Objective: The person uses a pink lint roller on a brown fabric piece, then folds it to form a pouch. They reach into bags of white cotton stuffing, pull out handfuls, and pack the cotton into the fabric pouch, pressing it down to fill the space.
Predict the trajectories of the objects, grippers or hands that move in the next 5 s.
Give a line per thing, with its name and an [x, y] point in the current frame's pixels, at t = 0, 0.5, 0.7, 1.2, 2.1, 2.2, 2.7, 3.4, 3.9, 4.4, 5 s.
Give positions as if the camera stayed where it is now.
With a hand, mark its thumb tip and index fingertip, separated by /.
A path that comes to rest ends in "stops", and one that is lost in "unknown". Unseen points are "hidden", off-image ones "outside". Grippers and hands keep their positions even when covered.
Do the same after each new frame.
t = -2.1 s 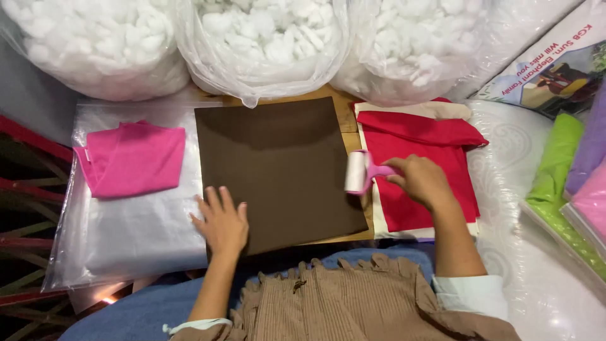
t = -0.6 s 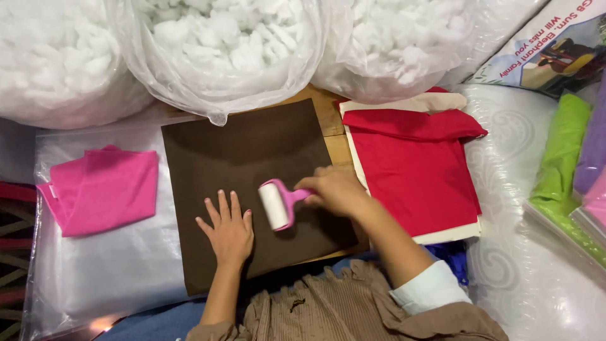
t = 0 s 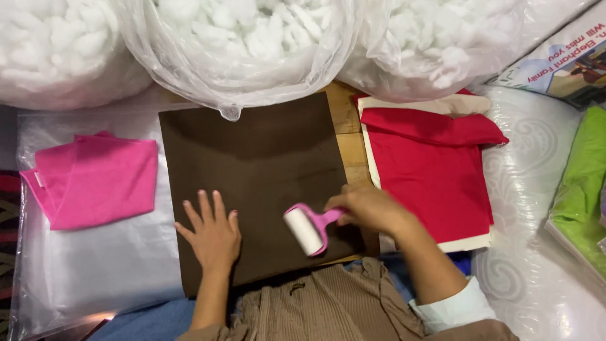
pink lint roller: [316, 224] [348, 273] [371, 296] [347, 306] [300, 145] [254, 140] [275, 105] [389, 259] [490, 247] [494, 188] [455, 195]
left hand: [234, 214]/[215, 194] [235, 241]/[216, 222] [246, 249]/[223, 231] [254, 254]/[235, 233] [214, 156]/[193, 139] [242, 152]/[225, 136] [243, 132]/[231, 116] [237, 236]/[212, 217] [309, 226]/[287, 201] [407, 209]/[404, 189] [249, 274]/[254, 263]
right hand: [337, 224]/[326, 212] [366, 244]/[356, 229] [379, 248]/[371, 229] [348, 242]/[340, 223] [326, 143]/[325, 132] [290, 144]/[284, 132] [303, 104]/[312, 92] [395, 213]/[392, 195] [455, 218]/[453, 197] [413, 205]/[422, 179] [333, 238]/[335, 235]

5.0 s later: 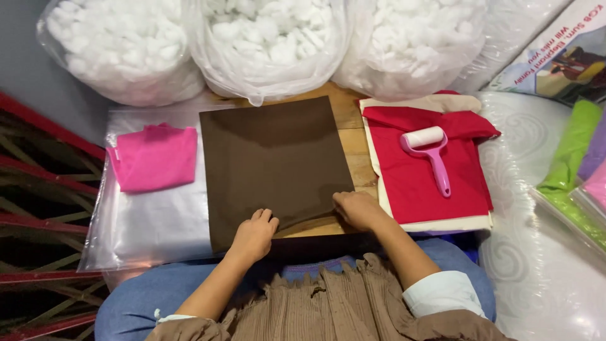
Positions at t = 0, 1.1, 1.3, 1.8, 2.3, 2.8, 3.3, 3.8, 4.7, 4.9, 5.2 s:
brown zippered fabric cover: [276, 168] [286, 138] [289, 139] [285, 142] [284, 145] [303, 162] [306, 169] [306, 177] [303, 177] [301, 176] [294, 177]
left hand: [265, 240]/[269, 231] [286, 176]/[291, 177] [280, 178]/[287, 183] [272, 189]/[275, 187] [215, 179]/[223, 180] [219, 196]/[220, 192] [226, 150]/[224, 150] [244, 187]/[243, 189] [242, 162]/[248, 164] [236, 157]/[238, 159] [225, 156]/[228, 158]
right hand: [337, 209]/[339, 208] [290, 177]/[289, 172] [291, 181]/[290, 178] [308, 179]/[307, 176] [398, 146]/[396, 144] [419, 154]/[419, 152] [413, 127]/[413, 124] [386, 159]/[383, 156] [358, 166]/[367, 166] [368, 171]/[373, 169] [367, 176]/[370, 174]

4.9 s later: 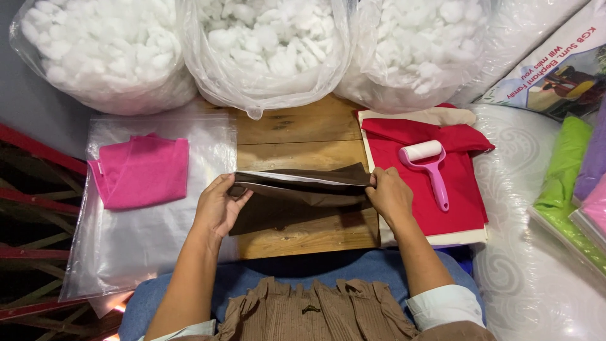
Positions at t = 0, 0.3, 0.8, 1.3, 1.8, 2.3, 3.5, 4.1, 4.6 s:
brown zippered fabric cover: [301, 194] [294, 195] [302, 187] [304, 190] [305, 190] [304, 179] [313, 174] [309, 186] [309, 196]
left hand: [233, 176]/[236, 179] [221, 174]/[225, 176] [220, 167]/[222, 170] [239, 178]/[243, 179] [233, 173]/[238, 172] [238, 187]/[236, 185] [238, 177]/[241, 164] [242, 194]/[242, 193] [246, 183]/[249, 180]
right hand: [368, 189]/[374, 186] [368, 194]/[371, 192] [375, 181]/[374, 179] [367, 176]/[365, 171] [379, 164]/[377, 155] [376, 187]/[376, 171] [383, 165]/[379, 142] [377, 178]/[372, 172] [366, 179]/[360, 175]

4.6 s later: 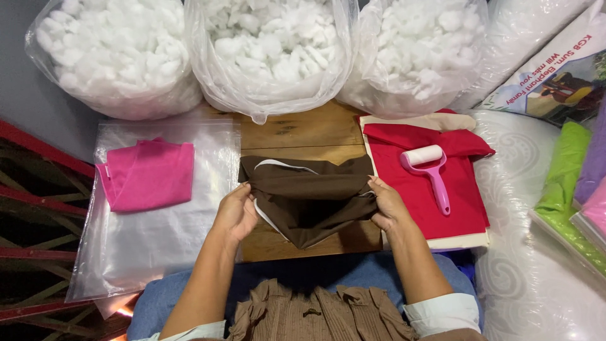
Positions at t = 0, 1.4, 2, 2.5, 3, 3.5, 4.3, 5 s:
brown zippered fabric cover: [311, 197] [321, 188] [310, 189] [315, 180] [317, 191] [304, 178] [311, 187] [316, 197]
left hand: [249, 185]/[252, 181] [237, 171]/[238, 170] [254, 198]/[247, 173] [233, 203]/[231, 182] [251, 187]/[252, 187] [207, 158]/[212, 153] [231, 197]/[225, 191] [265, 196]/[267, 191]
right hand: [367, 181]/[361, 177] [397, 160]/[397, 149] [376, 195]/[369, 182] [390, 188]/[387, 179] [378, 184]/[370, 180] [398, 158]/[385, 157] [379, 182]/[384, 167] [376, 182]/[373, 178]

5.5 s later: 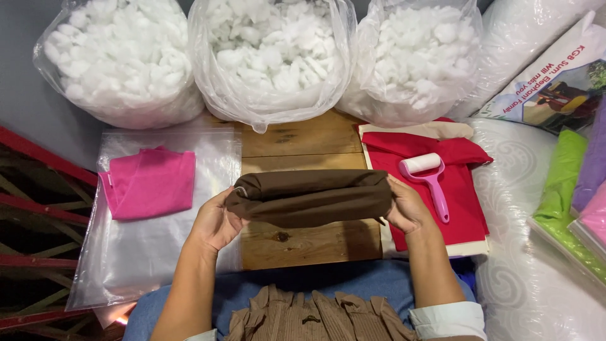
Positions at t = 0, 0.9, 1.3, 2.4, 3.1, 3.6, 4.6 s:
brown zippered fabric cover: [310, 197] [318, 208] [316, 210] [313, 213] [301, 203] [315, 195] [306, 204]
left hand: [234, 187]/[243, 190] [249, 216]/[249, 212] [257, 217]/[247, 208] [244, 202]/[248, 202] [241, 218]/[248, 202] [279, 220]/[273, 191] [245, 226]/[249, 215]
right hand: [383, 178]/[374, 173] [377, 191]/[371, 182] [369, 180]/[361, 178] [362, 187]/[357, 182] [359, 202]/[359, 203] [368, 196]/[365, 175] [363, 218]/[360, 189]

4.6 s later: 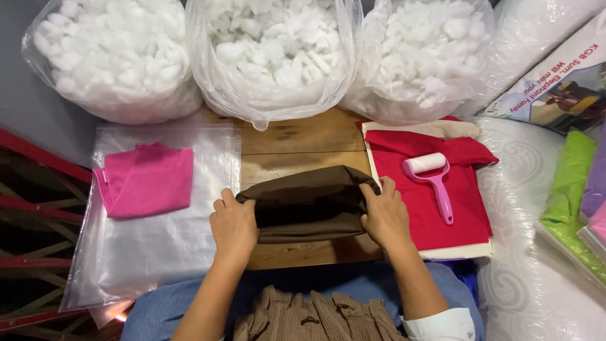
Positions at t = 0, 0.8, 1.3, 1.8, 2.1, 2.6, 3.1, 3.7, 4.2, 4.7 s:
brown zippered fabric cover: [308, 204] [307, 202] [311, 190] [305, 198] [310, 201] [306, 211] [306, 210] [302, 205] [304, 212] [306, 207]
left hand: [245, 225]/[249, 214] [254, 224]/[253, 206] [260, 199]/[260, 187] [223, 194]/[229, 184] [251, 217]/[253, 186] [254, 230]/[261, 198] [267, 222]/[271, 212] [278, 223]/[273, 189] [303, 237]/[294, 204] [297, 232]/[286, 201]
right hand: [366, 218]/[364, 189] [369, 217]/[358, 187] [370, 185]/[370, 173] [375, 201]/[371, 191] [372, 217]/[367, 190] [353, 222]/[352, 193] [337, 221]/[334, 199] [334, 223]/[339, 180] [316, 228]/[312, 195] [320, 232]/[314, 192]

